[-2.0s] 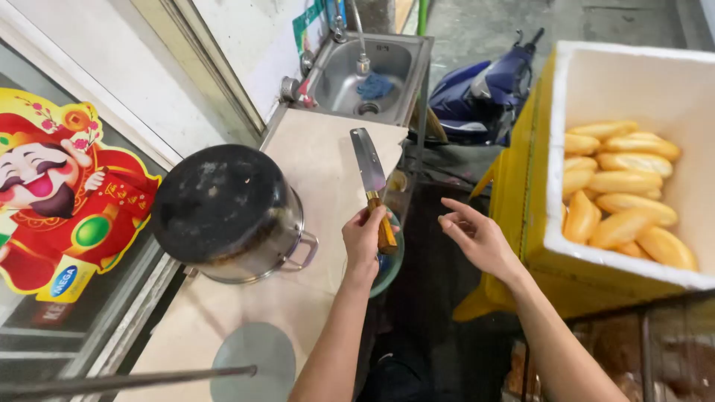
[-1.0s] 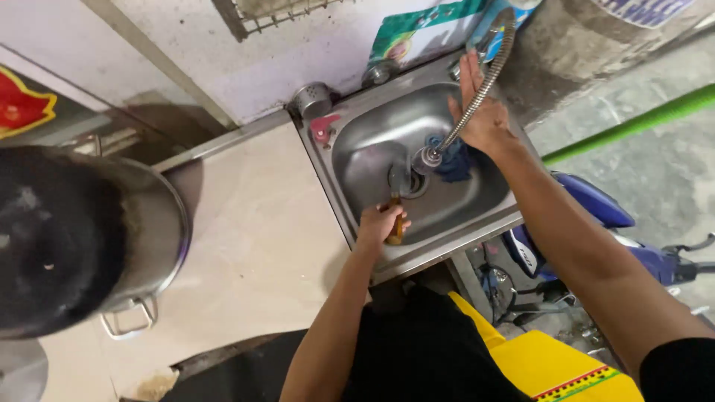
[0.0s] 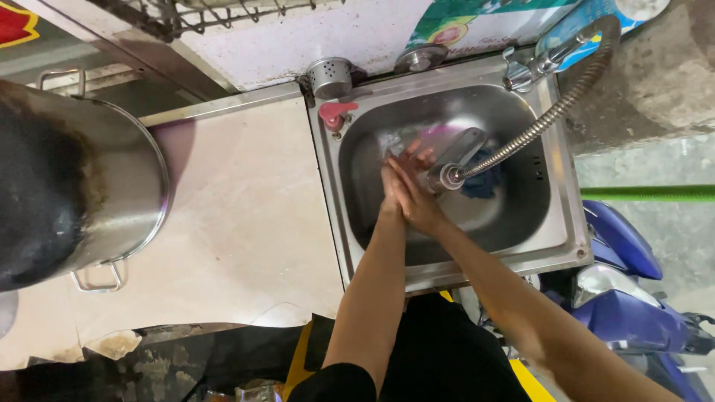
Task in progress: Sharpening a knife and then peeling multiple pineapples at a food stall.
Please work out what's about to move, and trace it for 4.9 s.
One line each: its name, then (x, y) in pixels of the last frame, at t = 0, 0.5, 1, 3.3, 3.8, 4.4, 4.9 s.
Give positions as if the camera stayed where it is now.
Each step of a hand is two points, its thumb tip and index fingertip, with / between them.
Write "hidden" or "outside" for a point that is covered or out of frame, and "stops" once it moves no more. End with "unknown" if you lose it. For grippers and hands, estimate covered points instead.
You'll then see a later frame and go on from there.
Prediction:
wooden-handled knife: (452, 156) (452, 156) (436, 166) outside outside outside outside
left hand: (386, 150)/(412, 143) (421, 154)/(427, 161) (414, 201)/(404, 188) outside outside outside outside
right hand: (390, 176)/(386, 154) (411, 187)/(414, 171) (435, 186)/(442, 156) (182, 233)/(181, 223) (27, 287)/(13, 277) outside outside

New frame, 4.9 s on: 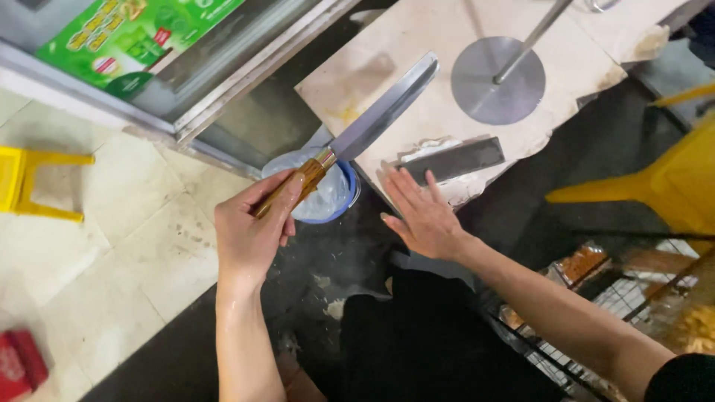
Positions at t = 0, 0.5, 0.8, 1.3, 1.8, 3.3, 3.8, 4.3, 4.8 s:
wooden-handled knife: (352, 140) (507, 160) (487, 244) (403, 270) (439, 245) (354, 275) (522, 161) (359, 279) (542, 155)
metal pole stand with round base: (498, 80) (498, 80) (498, 80) (498, 80) (479, 39) (475, 11) stops
left hand: (299, 190)/(291, 180) (430, 203)/(443, 181) (415, 190)/(429, 176) (474, 142)/(489, 102) outside (352, 250)/(390, 244) (507, 157)/(537, 148) (353, 260)/(395, 251) (527, 158)/(555, 144)
right hand: (388, 221)/(393, 181) (476, 186)/(504, 173) (464, 261)/(460, 260) (395, 281)/(378, 289) (429, 258)/(415, 269) (345, 281)/(342, 281) (505, 183)/(519, 169) (347, 289)/(345, 289) (521, 181)/(535, 169)

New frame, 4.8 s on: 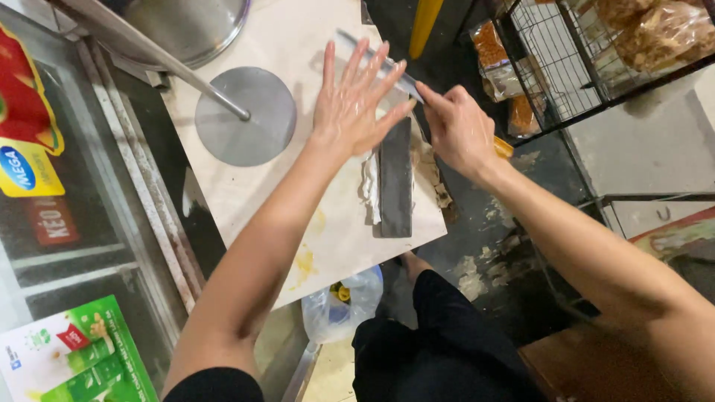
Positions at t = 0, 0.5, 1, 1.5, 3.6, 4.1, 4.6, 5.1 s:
wooden-handled knife: (409, 87) (485, 328) (411, 70) (489, 332) (627, 178) outside outside outside
left hand: (414, 109)/(403, 73) (487, 374)/(477, 294) (409, 79)/(391, 34) (475, 368)/(465, 305) unknown
right hand: (429, 116)/(421, 99) (492, 343)/(492, 344) (420, 97)/(420, 84) (501, 350)/(492, 336) (621, 201)/(597, 212) outside outside outside

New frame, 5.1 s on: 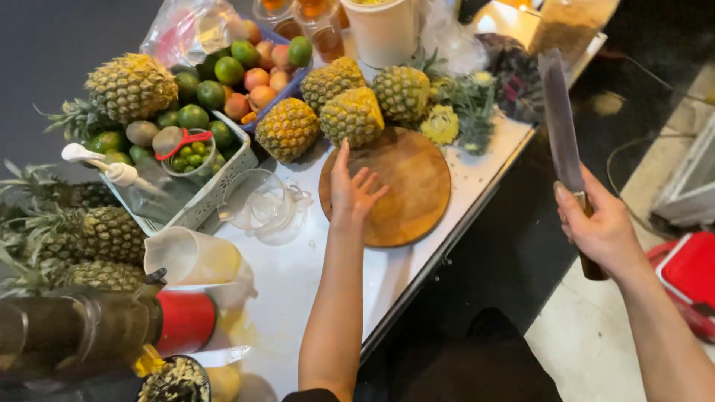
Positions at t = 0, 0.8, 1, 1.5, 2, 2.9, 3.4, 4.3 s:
wooden-handled knife: (567, 156) (449, 92) (441, 77) (427, 159) (421, 158) (416, 161) (436, 138) (422, 145)
trimmed green-yellow pineapple: (352, 117) (376, 150) (387, 161) (387, 168) (391, 168) (382, 181) (349, 184) (398, 171)
left hand: (341, 145)/(348, 153) (396, 149)/(320, 146) (412, 177)/(347, 143) (418, 180)/(360, 159) (421, 169)/(363, 157) (407, 178)/(357, 167) (362, 168)/(318, 174) (426, 166)/(369, 154)
right hand: (561, 193)/(561, 161) (491, 121)/(477, 102) (490, 127)/(466, 98) (484, 179)/(462, 173) (473, 173)/(451, 171) (455, 169)/(434, 173) (472, 157)/(454, 154) (470, 161)/(448, 162)

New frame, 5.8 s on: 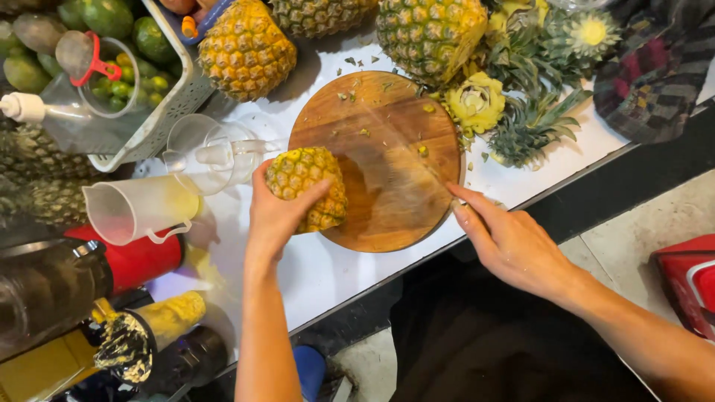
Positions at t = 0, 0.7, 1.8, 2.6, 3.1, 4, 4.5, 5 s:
wooden-handled knife: (422, 165) (381, 173) (396, 200) (398, 189) (417, 213) (382, 184) (385, 212) (368, 187)
trimmed green-yellow pineapple: (306, 189) (356, 188) (337, 200) (359, 191) (358, 189) (343, 199) (327, 206) (326, 211)
left hand: (328, 173)/(281, 152) (389, 204)/(322, 164) (355, 218)/(318, 163) (389, 208)/(325, 159) (386, 207)/(326, 163) (373, 212)/(317, 165) (335, 220)/(304, 170) (331, 231)/(304, 166)
right hand: (459, 216)/(444, 191) (439, 233)/(430, 196) (445, 244)/(431, 213) (454, 246)/(437, 213) (473, 274)/(463, 235) (432, 233)/(414, 203) (437, 263)/(422, 233) (408, 230)/(396, 215)

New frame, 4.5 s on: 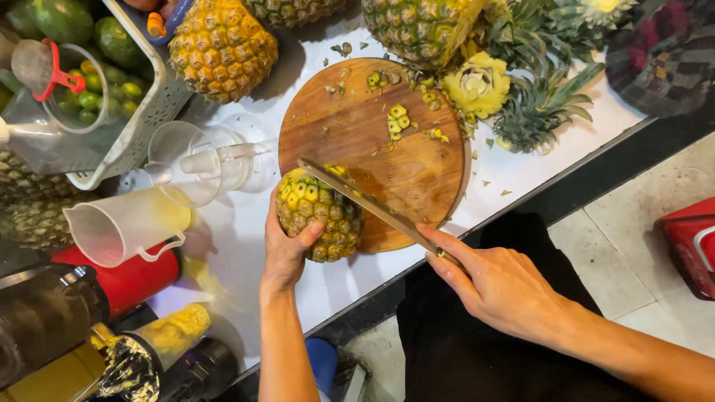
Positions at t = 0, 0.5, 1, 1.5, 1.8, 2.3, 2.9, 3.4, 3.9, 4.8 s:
wooden-handled knife: (382, 212) (361, 188) (445, 115) (384, 97) (365, 172) (344, 143) (293, 235) hidden hidden hidden
trimmed green-yellow pineapple: (320, 212) (319, 218) (276, 247) (282, 298) (268, 317) (253, 249) (271, 251) hidden hidden hidden
round wooden cutting board: (372, 154) (372, 154) (372, 154) (354, 164) (325, 196) (330, 183) (330, 183) hidden hidden hidden
pulp-covered juicer strainer with cup: (130, 370) (130, 370) (130, 370) (130, 370) (130, 370) (130, 370) (130, 370) (151, 316) outside outside
left hand: (330, 226)/(293, 174) (327, 238)/(293, 170) (279, 260)/(217, 223) (306, 288)/(238, 253) (287, 307)/(233, 273) (303, 214)/(197, 188) (244, 326)/(233, 309) outside outside outside
right hand: (441, 264)/(422, 231) (408, 232)/(394, 214) (471, 160)/(461, 150) (420, 172)/(423, 113) (397, 238)/(397, 183) (395, 184)/(388, 134) (152, 348)/(153, 316) (184, 284)/(178, 279) outside outside

